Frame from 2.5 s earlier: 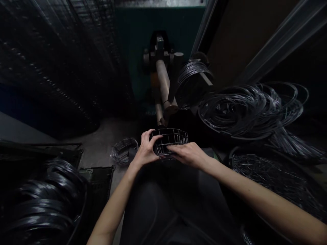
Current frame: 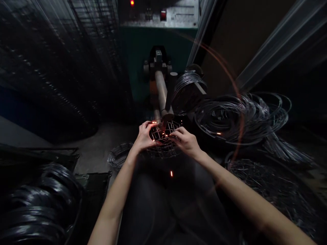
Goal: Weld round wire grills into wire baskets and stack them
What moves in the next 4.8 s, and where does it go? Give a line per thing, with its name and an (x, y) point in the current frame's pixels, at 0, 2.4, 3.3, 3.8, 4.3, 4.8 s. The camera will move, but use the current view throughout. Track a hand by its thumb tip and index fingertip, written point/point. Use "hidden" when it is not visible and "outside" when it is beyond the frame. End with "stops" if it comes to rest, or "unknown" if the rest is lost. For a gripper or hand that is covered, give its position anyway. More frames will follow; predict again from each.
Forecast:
round wire basket: (165, 139) hidden (165, 148) (167, 143) (164, 145) (161, 141)
right hand: (171, 137)/(169, 136) (251, 187)/(242, 176) (170, 157)/(164, 153) (171, 151)/(166, 148) (168, 148)/(164, 144) (169, 138)/(166, 135)

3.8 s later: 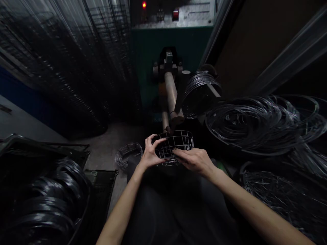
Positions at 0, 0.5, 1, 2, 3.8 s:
round wire basket: (174, 148) (170, 150) (168, 145) (165, 140) (171, 147)
left hand: (167, 161)/(164, 141) (166, 158)/(163, 138) (165, 149)/(161, 130) (159, 150)/(143, 128) (167, 157)/(165, 135)
right hand: (178, 157)/(172, 153) (175, 153)/(170, 148) (177, 143)/(173, 139) (209, 185)/(205, 186) (175, 151)/(170, 147)

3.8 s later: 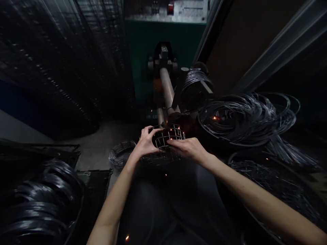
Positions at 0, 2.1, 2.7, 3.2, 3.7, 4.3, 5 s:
round wire basket: (168, 142) (161, 131) (160, 142) (171, 155) (173, 155) (172, 143) (170, 141)
left hand: (164, 152)/(162, 130) (155, 145)/(145, 120) (152, 154)/(138, 129) (163, 170)/(159, 148) (169, 165)/(168, 148) (165, 156)/(163, 137) (166, 151)/(164, 132)
right hand: (172, 145)/(167, 141) (243, 175)/(245, 175) unknown

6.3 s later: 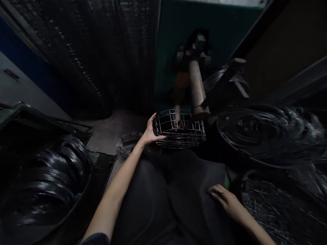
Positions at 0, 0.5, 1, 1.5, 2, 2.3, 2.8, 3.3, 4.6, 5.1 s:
round wire basket: (179, 129) (176, 139) (182, 146) (184, 149) (187, 145) (188, 145) (187, 140) (184, 137) hidden hidden
short straight wire piece: hidden (189, 151) (180, 147) (184, 153) hidden hidden hidden hidden hidden hidden
left hand: (166, 137)/(155, 113) (166, 146)/(162, 120) (173, 156)/(176, 138) (176, 158)/(178, 141) (178, 158)/(179, 138) (179, 157)/(180, 137) (179, 150)/(180, 129) (179, 141)/(179, 122) unknown
right hand: (210, 188)/(208, 192) (195, 162)/(191, 156) (184, 159)/(180, 147) (188, 166)/(183, 156) (191, 159)/(181, 151) (190, 157)/(183, 151) (189, 149)/(183, 144) (189, 139)/(183, 135) (263, 193)/(262, 194) (263, 196)/(265, 196)

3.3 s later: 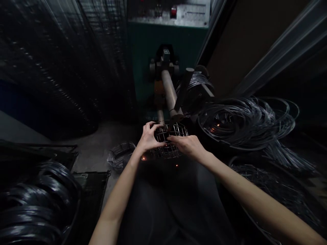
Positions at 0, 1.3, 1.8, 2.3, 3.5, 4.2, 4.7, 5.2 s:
round wire basket: (170, 140) hidden hidden (178, 148) (170, 142) (168, 142) (165, 135) (164, 135)
short straight wire piece: hidden hidden hidden (221, 164) (170, 142) hidden hidden hidden
right hand: (174, 142)/(168, 138) (247, 176)/(247, 177) (247, 179)/(249, 179) (230, 178)/(222, 172) (174, 152)/(170, 148) (172, 143)/(168, 139) (174, 131)/(173, 132) (202, 166)/(198, 169)

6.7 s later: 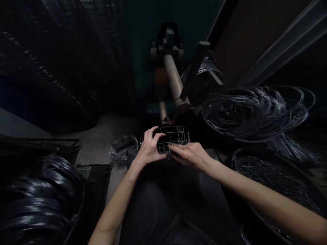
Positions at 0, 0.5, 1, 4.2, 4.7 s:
left hand: (164, 153)/(165, 136) (169, 150)/(169, 131) (169, 144)/(167, 126) (123, 142)/(121, 139) (135, 151)/(133, 149)
right hand: (174, 152)/(168, 148) (180, 149)/(173, 144) (177, 142)/(173, 138) unknown

